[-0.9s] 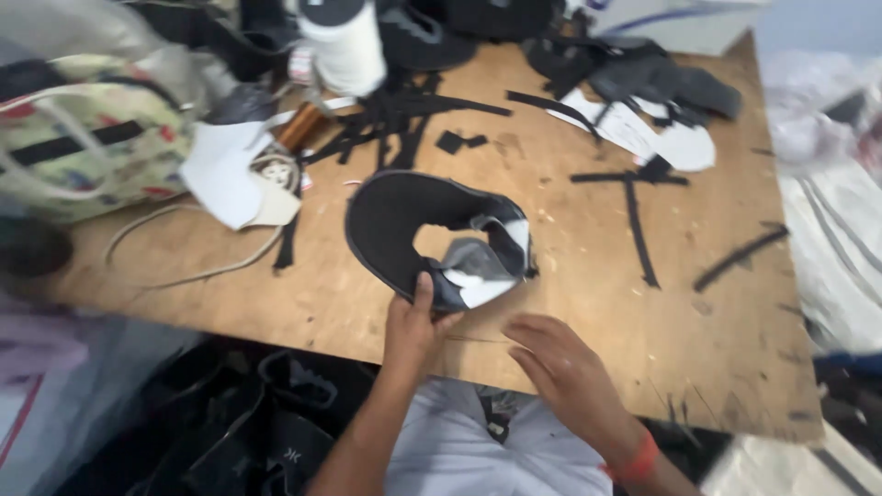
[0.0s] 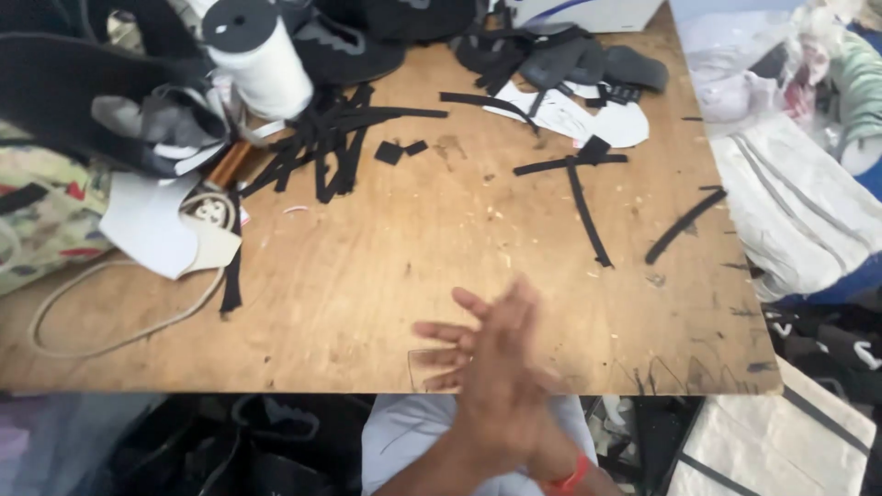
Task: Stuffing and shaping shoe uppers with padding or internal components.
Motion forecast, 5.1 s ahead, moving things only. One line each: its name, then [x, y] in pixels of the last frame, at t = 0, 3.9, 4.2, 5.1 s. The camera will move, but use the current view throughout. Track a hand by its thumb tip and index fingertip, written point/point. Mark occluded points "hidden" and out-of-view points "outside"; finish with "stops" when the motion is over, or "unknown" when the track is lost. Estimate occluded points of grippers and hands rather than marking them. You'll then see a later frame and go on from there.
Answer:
black shoe upper with grey lining: hidden [467, 70] [520, 155] [538, 269]
black shoe upper with grey lining: hidden [461, 179] [443, 128] [443, 128]
left hand: [533, 371]/[517, 297] [485, 234]/[483, 225] [435, 187]/[481, 183] unknown
right hand: [508, 360]/[478, 312] [464, 78]/[476, 73] [540, 192]/[543, 182] [604, 326]/[584, 303]

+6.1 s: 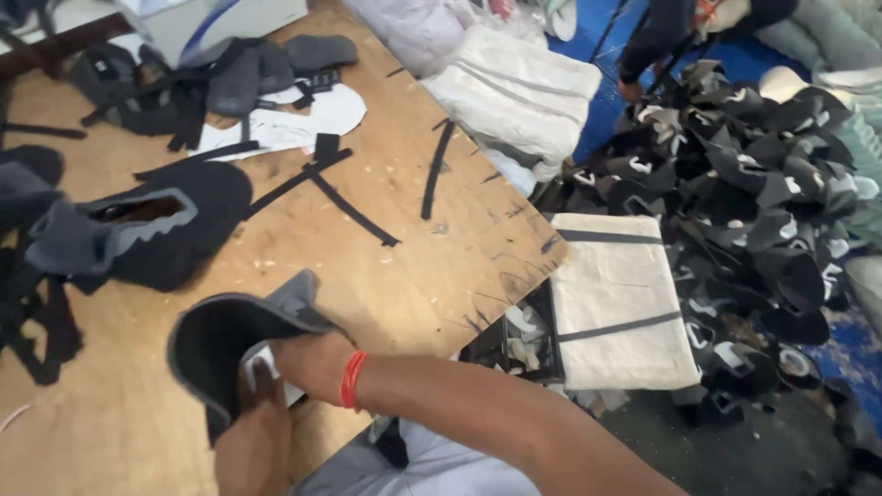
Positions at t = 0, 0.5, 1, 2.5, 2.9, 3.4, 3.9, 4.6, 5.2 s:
black shoe upper with grey lining: [248, 351] [253, 348] [243, 342] [264, 370] [272, 350] [227, 349] [238, 379] [247, 339] [271, 366]
right hand: [278, 363]/[273, 355] [264, 369]/[255, 365] [266, 370]/[271, 354] [288, 382]/[278, 381] [275, 392]/[266, 378] [299, 402]/[265, 387] [293, 392]/[259, 378] [295, 382]/[268, 365] [309, 370]/[287, 362]

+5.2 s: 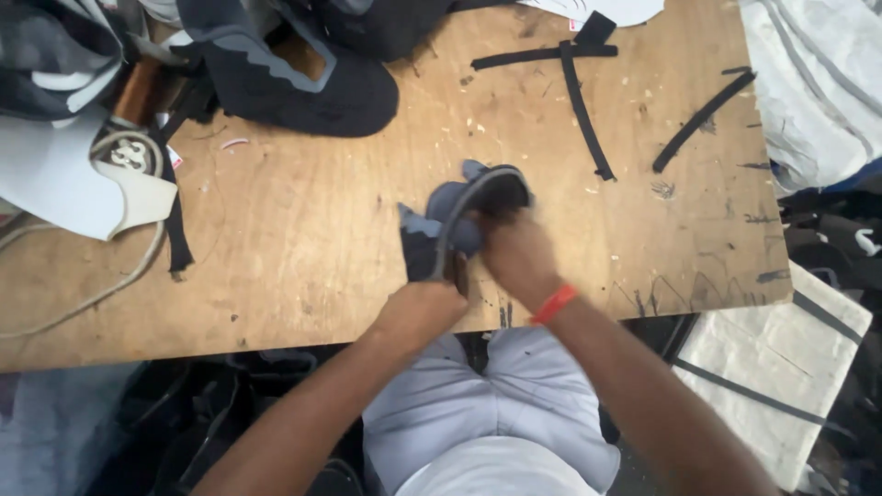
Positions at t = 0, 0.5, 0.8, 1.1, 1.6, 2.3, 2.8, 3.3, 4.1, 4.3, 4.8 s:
black shoe upper with grey lining: [462, 220] [473, 211] [397, 206] [380, 219] [401, 237] [415, 215] [405, 214] [425, 238] [431, 241] [422, 246] [381, 226]
left hand: [444, 293]/[453, 260] [486, 328]/[504, 322] [424, 226]/[431, 213] [403, 235]/[412, 220] [422, 248]/[434, 213] [439, 230]/[443, 222] [430, 227]/[439, 207] [432, 290]/[431, 231] [444, 296]/[434, 257] [466, 326]/[452, 291] [439, 273]/[400, 227]
right hand: [491, 244]/[475, 225] [444, 249]/[438, 211] [445, 257]/[438, 216] [440, 239]/[436, 225] [457, 252]/[442, 237] [458, 250]/[462, 243] [451, 252]/[449, 239] [444, 296]/[446, 250] [453, 266]/[444, 248] [433, 283]/[410, 255] [446, 234]/[441, 223]

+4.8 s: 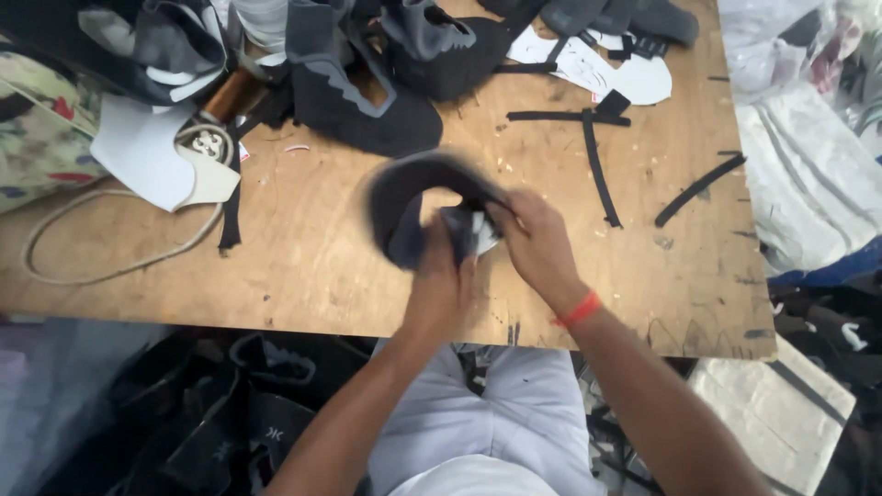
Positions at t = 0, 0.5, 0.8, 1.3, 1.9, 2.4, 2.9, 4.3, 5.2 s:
black shoe upper with grey lining: [434, 209] [521, 222] [517, 223] [516, 231] [523, 224] [511, 228] [501, 224] hidden hidden
black shoe upper with grey lining: [356, 90] [356, 90] [356, 90] [356, 90] [356, 90] [356, 90] [356, 90] [382, 63] [545, 317]
left hand: [476, 259]/[447, 216] [475, 241]/[475, 231] [476, 242]/[464, 226] [471, 244]/[463, 237] [473, 259]/[483, 231] [484, 273]/[477, 242] [508, 291]/[492, 240] [422, 108]/[407, 88] [532, 387]/[493, 372]
right hand: [491, 222]/[487, 214] [503, 236]/[491, 211] [504, 225]/[489, 212] [491, 238]/[494, 213] [506, 230]/[494, 216] [522, 241]/[506, 225] [514, 277]/[499, 270] [513, 305]/[503, 306] [570, 308]/[550, 265]

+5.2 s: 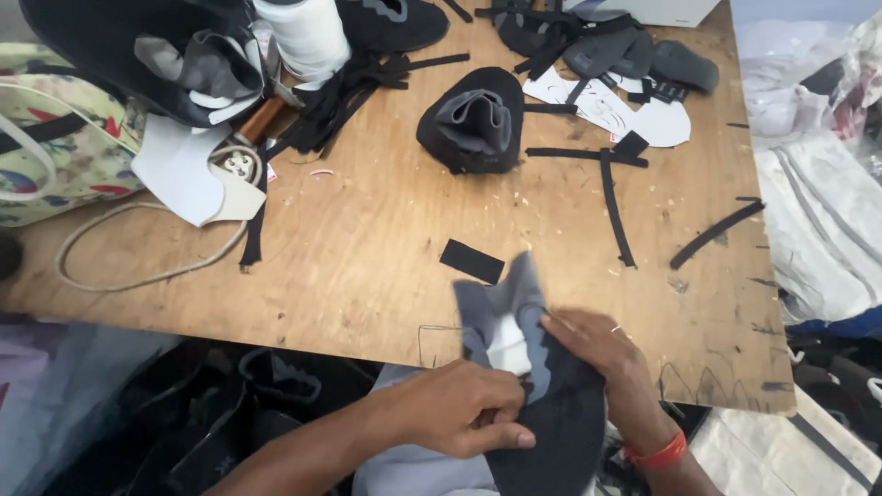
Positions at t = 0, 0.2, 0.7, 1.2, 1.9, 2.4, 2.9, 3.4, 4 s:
black shoe upper with grey lining: [535, 372] [531, 394] [718, 324] [659, 360] [512, 350] [480, 274] [465, 280] [469, 265] [517, 233]
left hand: [525, 441]/[487, 421] [502, 339]/[504, 297] [494, 201]/[495, 194] [369, 342]/[358, 332] [478, 252]/[448, 183] [409, 271]/[409, 233] [489, 300]/[502, 266] [483, 294]/[476, 262] [492, 270]/[493, 263]
right hand: [569, 357]/[548, 312] [569, 372]/[554, 325] [686, 385]/[669, 349] [685, 361]/[668, 332] [572, 329]/[546, 301] [549, 297]/[522, 258] [543, 288]/[507, 252] [464, 314]/[453, 297] [523, 262]/[521, 247]

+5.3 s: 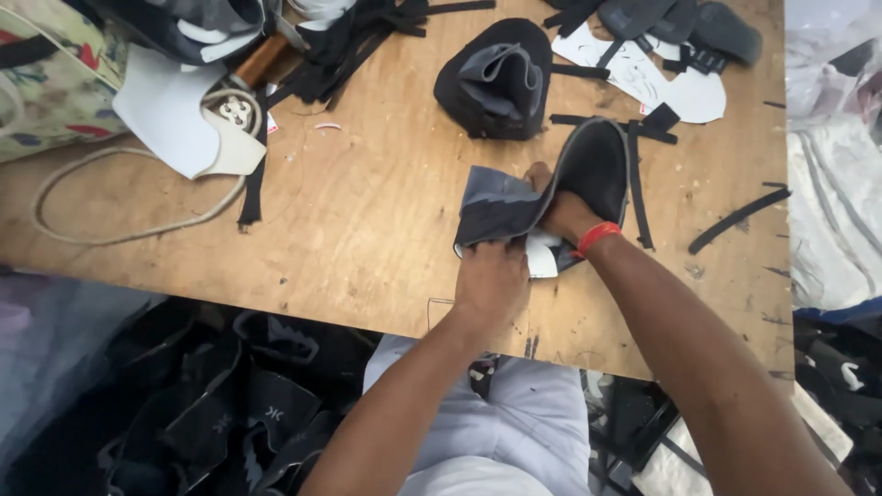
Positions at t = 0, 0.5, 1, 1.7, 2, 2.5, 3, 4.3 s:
black shoe upper with grey lining: [544, 200] [543, 242] [517, 231] [514, 202] [510, 228] [507, 231] [511, 235] [507, 219]
left hand: [525, 265]/[519, 241] [588, 270]/[605, 235] unknown
right hand: [519, 202]/[528, 188] [508, 240]/[516, 192] [481, 242]/[485, 213] [536, 274]/[527, 233] [532, 270]/[518, 235] [520, 272]/[514, 228] [529, 265]/[521, 226] [505, 279]/[508, 255]

